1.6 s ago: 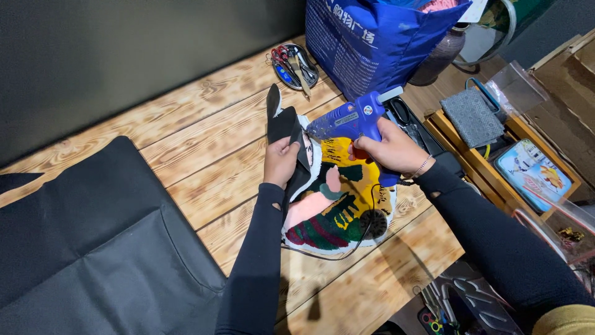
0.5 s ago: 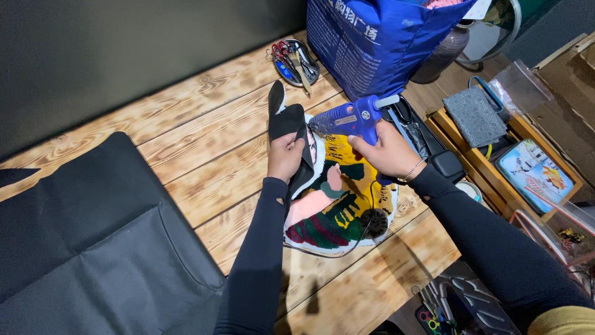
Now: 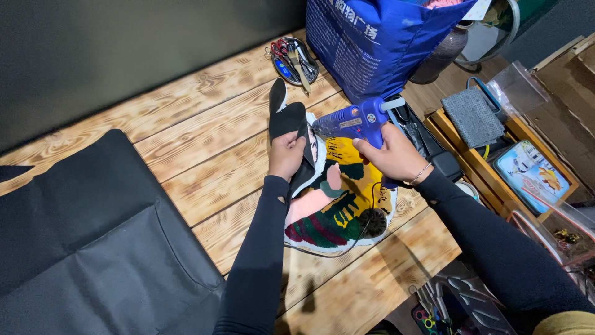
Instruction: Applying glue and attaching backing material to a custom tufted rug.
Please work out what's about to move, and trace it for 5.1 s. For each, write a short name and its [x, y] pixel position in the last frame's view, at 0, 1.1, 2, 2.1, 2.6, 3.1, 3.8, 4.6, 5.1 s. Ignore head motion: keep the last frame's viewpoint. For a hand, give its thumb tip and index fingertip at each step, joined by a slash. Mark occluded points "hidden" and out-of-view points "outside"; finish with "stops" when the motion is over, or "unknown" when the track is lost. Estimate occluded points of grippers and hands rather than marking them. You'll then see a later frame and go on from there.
blue hot glue gun: [361, 123] [370, 139] [369, 150] [368, 150] [364, 141] [360, 134] [355, 124] [352, 118] [361, 124]
right hand: [355, 143]/[357, 135] [367, 159]/[367, 144] [369, 175]/[367, 158] [370, 175]/[366, 158] [364, 164]/[360, 145] [361, 157]/[356, 136] [355, 145]/[351, 120] [354, 141]/[354, 120] [360, 146]/[360, 130]

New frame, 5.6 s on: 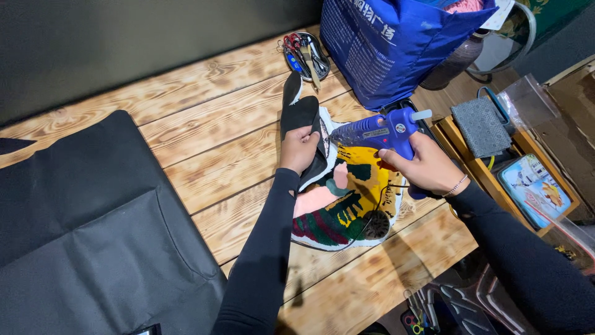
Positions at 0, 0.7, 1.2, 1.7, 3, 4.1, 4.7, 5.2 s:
blue hot glue gun: [387, 133] [344, 140] [271, 124] [238, 102] [228, 82] [236, 80] [240, 85] [247, 93]
colorful tufted rug with black backing: [337, 185] [316, 173] [320, 172] [308, 177] stops
left hand: [317, 132]/[317, 128] [249, 123]/[253, 132] [182, 139]/[190, 143] [233, 152]/[210, 129] [153, 117]/[146, 107] [227, 132]/[201, 120] [222, 129]/[202, 111] [233, 145]/[212, 129]
right hand: [383, 154]/[381, 136] [355, 147]/[334, 153] [281, 128]/[264, 132] [249, 107]/[233, 113] [237, 85]/[224, 93] [246, 83]/[232, 89] [251, 87]/[236, 93] [258, 101]/[243, 105]

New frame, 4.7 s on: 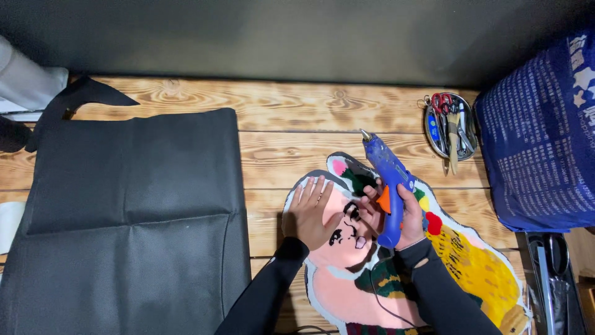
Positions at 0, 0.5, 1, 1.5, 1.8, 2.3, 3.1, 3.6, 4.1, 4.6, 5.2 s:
blue hot glue gun: [389, 175] [396, 193] [404, 204] [421, 224] [474, 265] outside outside outside outside outside outside
colorful tufted rug with black backing: [394, 266] [394, 266] [394, 266] [394, 266] [394, 266] [394, 266] [394, 266] [394, 266] [394, 266] [394, 266] [360, 290]
left hand: [341, 213]/[328, 181] [343, 235]/[328, 204] [296, 245]/[273, 230] [301, 258]/[283, 245] [317, 287]/[301, 270] outside/[487, 330] outside outside outside outside [264, 263]/[247, 259]
right hand: [402, 185]/[379, 181] [407, 212]/[384, 205] [419, 268]/[395, 222] [447, 267]/[414, 242] [521, 304]/[476, 289] outside outside outside outside outside [369, 285]/[362, 270]

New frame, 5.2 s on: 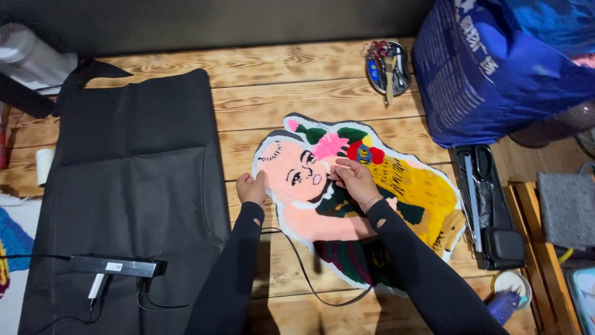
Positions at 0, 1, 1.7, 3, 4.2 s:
left hand: [262, 171]/[249, 174] [271, 170]/[252, 167] [279, 157]/[277, 152] [276, 158]/[275, 152] [284, 163]/[279, 159]
right hand: [340, 166]/[336, 160] [274, 140]/[267, 132] [278, 146]/[272, 139] [280, 146]/[283, 151] [295, 150]/[289, 145]

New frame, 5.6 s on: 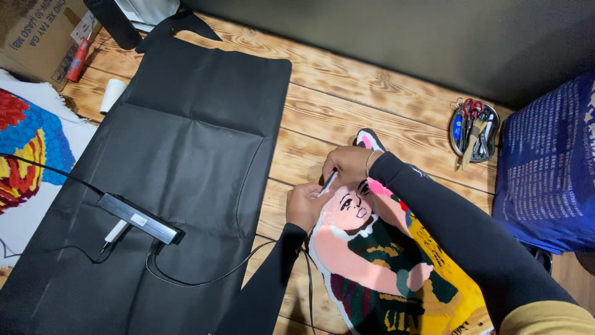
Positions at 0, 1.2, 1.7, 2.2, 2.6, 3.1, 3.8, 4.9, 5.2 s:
colorful tufted rug with black backing: [386, 249] [386, 238] [381, 236] [380, 244] [380, 244] [378, 244] [378, 244] [374, 237] [367, 236]
left hand: [334, 192]/[323, 193] [330, 175]/[328, 171] [334, 168]/[320, 149] [360, 184]/[358, 176] [365, 189]/[365, 184] [359, 180]/[355, 168] [347, 186]/[351, 181] [330, 164]/[326, 155] [316, 157]/[310, 135]
right hand: [331, 196]/[325, 185] [384, 142]/[378, 140] [380, 161]/[372, 156] [385, 178]/[375, 182] [382, 172]/[376, 184] [385, 165]/[380, 179] [396, 170]/[384, 171] [405, 149]/[397, 142] [364, 175]/[366, 162]

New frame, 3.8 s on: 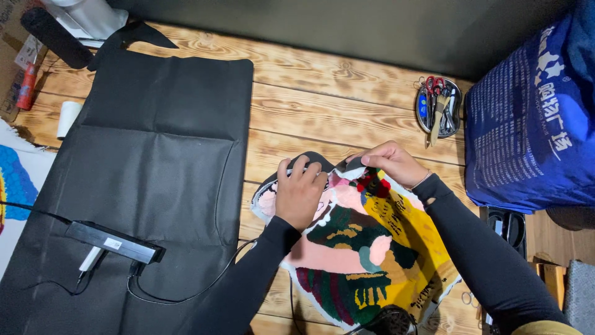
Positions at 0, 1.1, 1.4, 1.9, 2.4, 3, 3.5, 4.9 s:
colorful tufted rug with black backing: [357, 234] [353, 229] [347, 228] [349, 221] stops
left hand: [317, 183]/[321, 177] [300, 162]/[295, 154] [287, 156]/[277, 135] [306, 168]/[300, 150] [307, 161]/[300, 133] [309, 153]/[303, 127] [304, 149]/[304, 121] [337, 168]/[339, 147]
right hand: [364, 160]/[354, 162] [370, 137]/[363, 131] [335, 168]/[336, 154] [312, 157]/[307, 142] [312, 155]/[313, 134] [313, 154]/[309, 141] [315, 154]/[311, 137] [358, 194]/[380, 168]

